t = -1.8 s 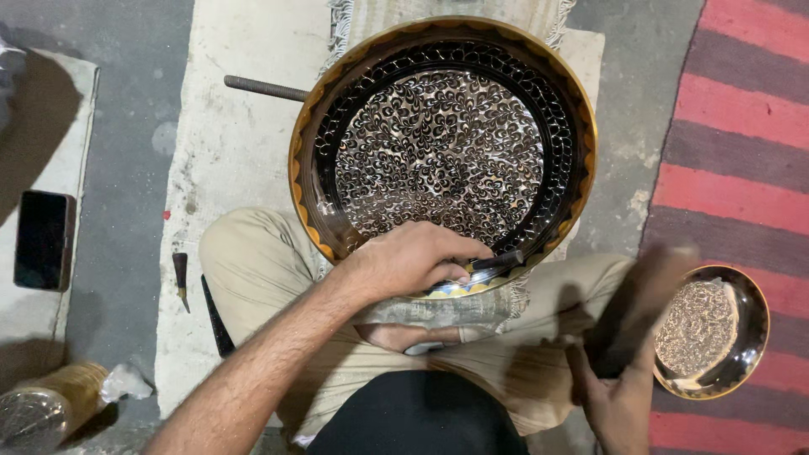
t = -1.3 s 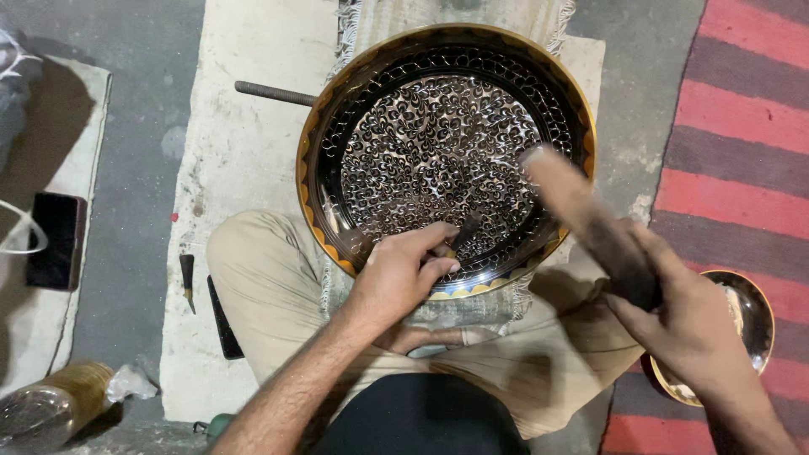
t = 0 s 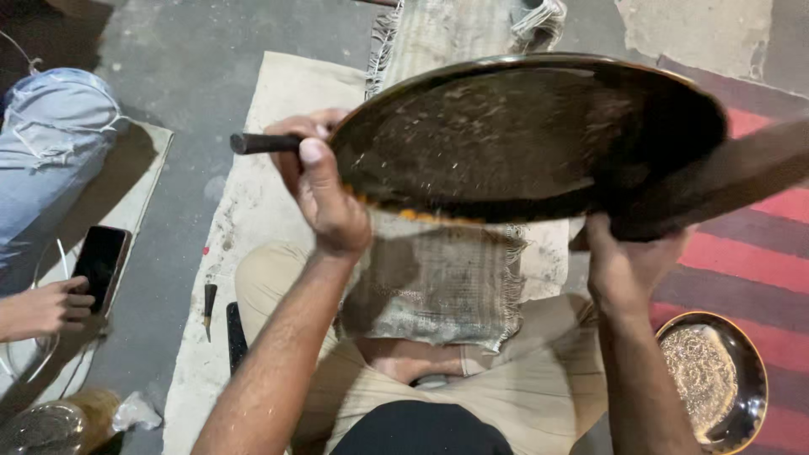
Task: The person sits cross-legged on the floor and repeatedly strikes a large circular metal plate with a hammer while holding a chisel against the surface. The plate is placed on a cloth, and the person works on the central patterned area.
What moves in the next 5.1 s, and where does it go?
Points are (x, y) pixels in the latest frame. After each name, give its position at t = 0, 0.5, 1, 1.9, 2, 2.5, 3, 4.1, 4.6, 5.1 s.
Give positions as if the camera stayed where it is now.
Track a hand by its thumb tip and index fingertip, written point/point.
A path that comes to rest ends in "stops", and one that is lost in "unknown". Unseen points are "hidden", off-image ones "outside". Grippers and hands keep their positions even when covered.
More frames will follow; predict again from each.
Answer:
large black engraved plate with gold rim: (528, 139) (550, 142) (433, 202) stops
dark metal chisel: (276, 144) (334, 108) (297, 178) (234, 243) (239, 241) (275, 243) (453, 263) (475, 285) (481, 294) (478, 292)
wooden bat-shaped mallet: (702, 187) (708, 165) (547, 181) (366, 339) (356, 372) (405, 398) (546, 316) (572, 307) (556, 361) (544, 328)
left hand: (316, 153)/(318, 142) (362, 131)/(380, 117) (315, 189)/(322, 183) (254, 253)/(254, 236) (258, 251)/(258, 234) (293, 254)/(293, 237) (460, 290)/(460, 254) (465, 303)/(485, 278) (461, 311)/(485, 294) (461, 304)/(484, 286)
right hand: (598, 213)/(650, 184) (617, 199)/(666, 171) (527, 236)/(541, 198) (406, 373)/(392, 322) (406, 387)/(378, 340) (428, 405)/(412, 348) (518, 370)/(539, 322) (562, 360)/(585, 310) (545, 403)/(581, 359) (539, 373)/(568, 333)

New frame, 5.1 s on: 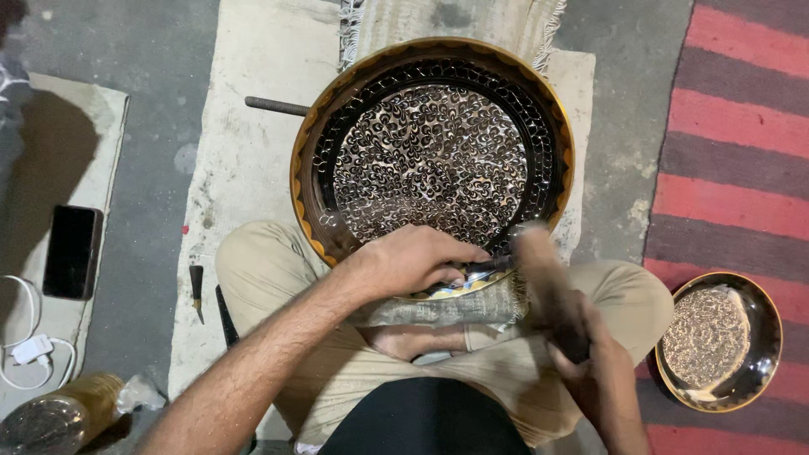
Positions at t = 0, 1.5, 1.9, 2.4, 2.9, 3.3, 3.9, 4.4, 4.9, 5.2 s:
dark metal chisel: (483, 267) (477, 294) (472, 269) (445, 246) (467, 265) (468, 293) (462, 264) (446, 242) (462, 276) (458, 289)
wooden bat-shaped mallet: (552, 297) (582, 364) (564, 332) (586, 252) (577, 297) (552, 356) (534, 306) (548, 265) (552, 338) (564, 355)
left hand: (464, 280)/(490, 259) (453, 303)/(485, 290) (454, 288)/(484, 263) (446, 270)/(457, 237) (452, 284)/(474, 257) (447, 301)/(479, 286) (448, 281)/(469, 256) (436, 266)/(447, 233) (437, 294)/(464, 273) (434, 299)/(468, 286)
right hand: (547, 343)/(578, 301) (531, 383)/(567, 351) (532, 373)/(570, 345) (561, 324)/(586, 260) (552, 348)/(578, 308) (521, 384)/(555, 352) (529, 353)/(560, 312) (561, 323)/(574, 258) (514, 374)/(548, 336) (513, 369)/(550, 349)

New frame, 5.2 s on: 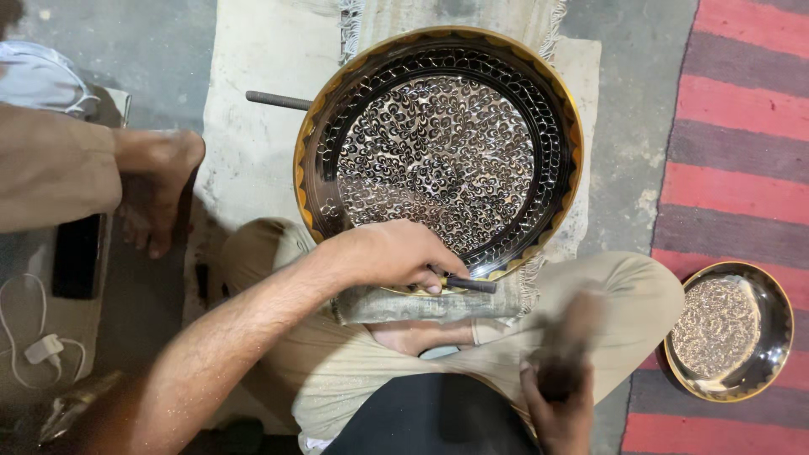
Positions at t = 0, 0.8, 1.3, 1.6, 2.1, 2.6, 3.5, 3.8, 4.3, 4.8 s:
dark metal chisel: (464, 283) (461, 258) (429, 228) (403, 220) (337, 231) (479, 246) (493, 269) (496, 276) (491, 283) (484, 285)
wooden bat-shaped mallet: (571, 348) (548, 308) (560, 209) (517, 206) (583, 127) (622, 245) (571, 335) (558, 336) (582, 357) (585, 358)
left hand: (440, 294)/(474, 280) (444, 273)/(466, 254) (430, 252)/(432, 219) (410, 246)/(398, 218) (362, 251)/(349, 226) (477, 273)/(494, 238) (471, 288)/(504, 265) (472, 290)/(505, 277) (464, 293)/(502, 282) (457, 292)/(493, 283)
right hand: (520, 362)/(557, 342) (527, 349)/(554, 313) (568, 288)/(580, 216) (578, 252)/(557, 171) (557, 191)/(608, 142) (566, 296)/(605, 268) (546, 371)/(588, 336) (546, 374)/(590, 344) (535, 374)/(578, 353) (524, 372)/(566, 339)

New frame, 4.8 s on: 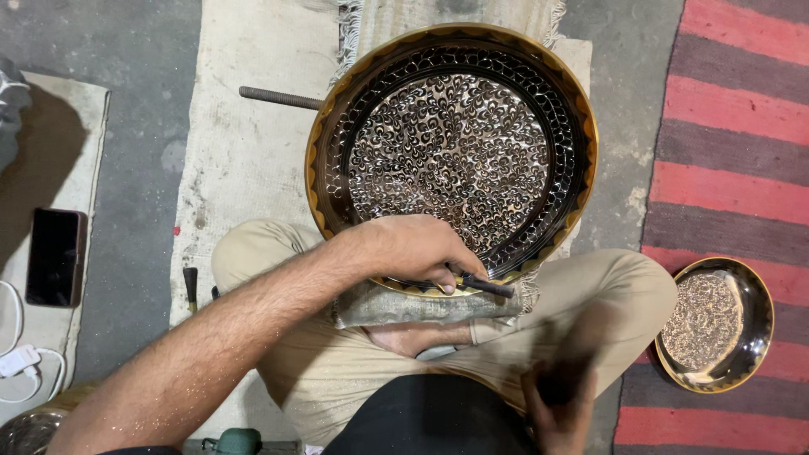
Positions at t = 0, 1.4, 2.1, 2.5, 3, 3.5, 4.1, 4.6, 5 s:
dark metal chisel: (482, 284) (462, 277) (425, 208) (392, 226) (398, 237) (395, 242) (409, 225) (472, 246) (474, 242)
wooden bat-shaped mallet: (579, 354) (533, 341) (560, 306) (581, 173) (533, 201) (471, 151) (531, 191) (559, 272) (563, 246)
left hand: (455, 292)/(490, 282) (438, 286)/(468, 275) (425, 238)/(432, 202) (417, 242)/(391, 212) (424, 246)/(393, 224) (426, 250)/(392, 239) (435, 241)/(410, 212) (465, 266)/(485, 234) (464, 263)/(482, 231)
right hand: (520, 370)/(561, 336) (507, 362)/(544, 328) (525, 343)/(567, 301) (540, 229)/(591, 181) (588, 229)/(559, 168) (552, 208)/(508, 115) (617, 224)/(576, 165) (559, 324)/(589, 275) (568, 300)/(594, 244)

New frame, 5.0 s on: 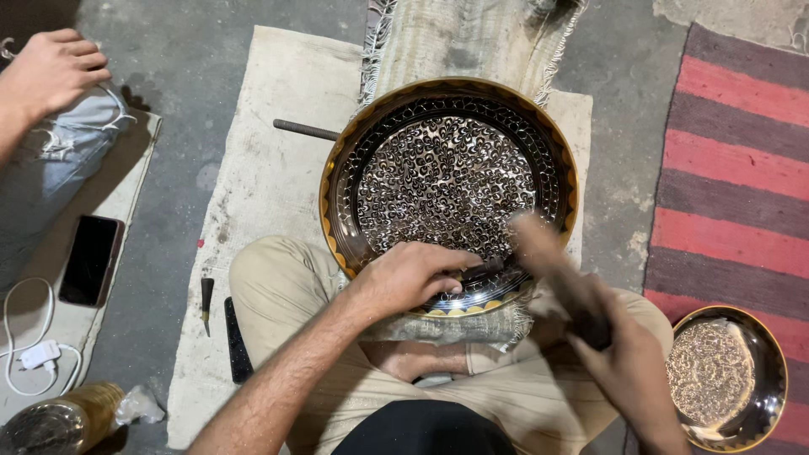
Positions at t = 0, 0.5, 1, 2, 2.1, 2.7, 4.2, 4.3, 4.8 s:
dark metal chisel: (474, 270) (412, 259) (396, 263) (465, 272) (472, 277) (457, 257) (418, 246) (436, 250) (462, 277)
wooden bat-shaped mallet: (562, 282) (515, 231) (493, 207) (550, 307) (545, 323) (578, 246) (535, 238) (549, 257) (580, 312)
left hand: (464, 291)/(482, 261) (437, 271)/(418, 242) (423, 272)/(399, 269) (456, 292)/(473, 262) (457, 295)/(479, 269) (450, 282)/(459, 249) (437, 268)/(424, 236) (441, 279)/(440, 237) (449, 294)/(471, 266)
right hand: (566, 336)/(592, 281) (564, 255)/(536, 184) (555, 216)/(503, 169) (542, 358)/(568, 313) (539, 369)/(571, 331) (568, 320)/(585, 260) (606, 282)/(584, 218) (591, 317)/(589, 250) (548, 351)/(587, 319)

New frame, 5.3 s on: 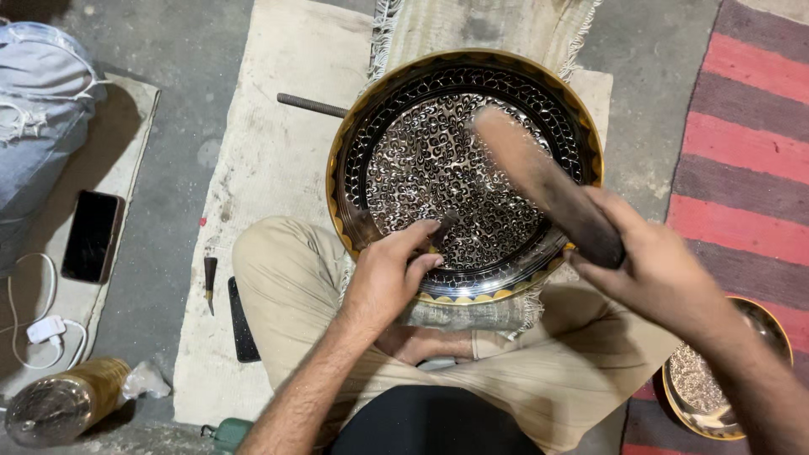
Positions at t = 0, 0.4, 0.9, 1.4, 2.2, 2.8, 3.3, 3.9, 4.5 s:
dark metal chisel: (439, 233) (384, 237) (459, 252) (471, 241) (504, 280) (497, 269) (494, 258) (482, 249) (502, 293)
wooden bat-shaped mallet: (552, 190) (530, 184) (617, 174) (573, 234) (625, 331) (597, 341) (578, 282) (598, 258) (571, 349)
left hand: (439, 258)/(434, 223) (408, 248)/(393, 231) (479, 270)/(478, 232) (476, 271)/(476, 233) (479, 298)/(512, 276) (480, 285)/(508, 265) (474, 282)/(495, 254) (475, 275)/(485, 241) (473, 303)/(502, 289)
right hand: (570, 260)/(573, 191) (576, 243)/(578, 173) (605, 243)/(651, 194) (603, 284)/(608, 226) (573, 371)/(608, 337) (564, 394)/(604, 364) (587, 343)/(619, 290) (608, 320)/(623, 259) (552, 378)/(587, 365)

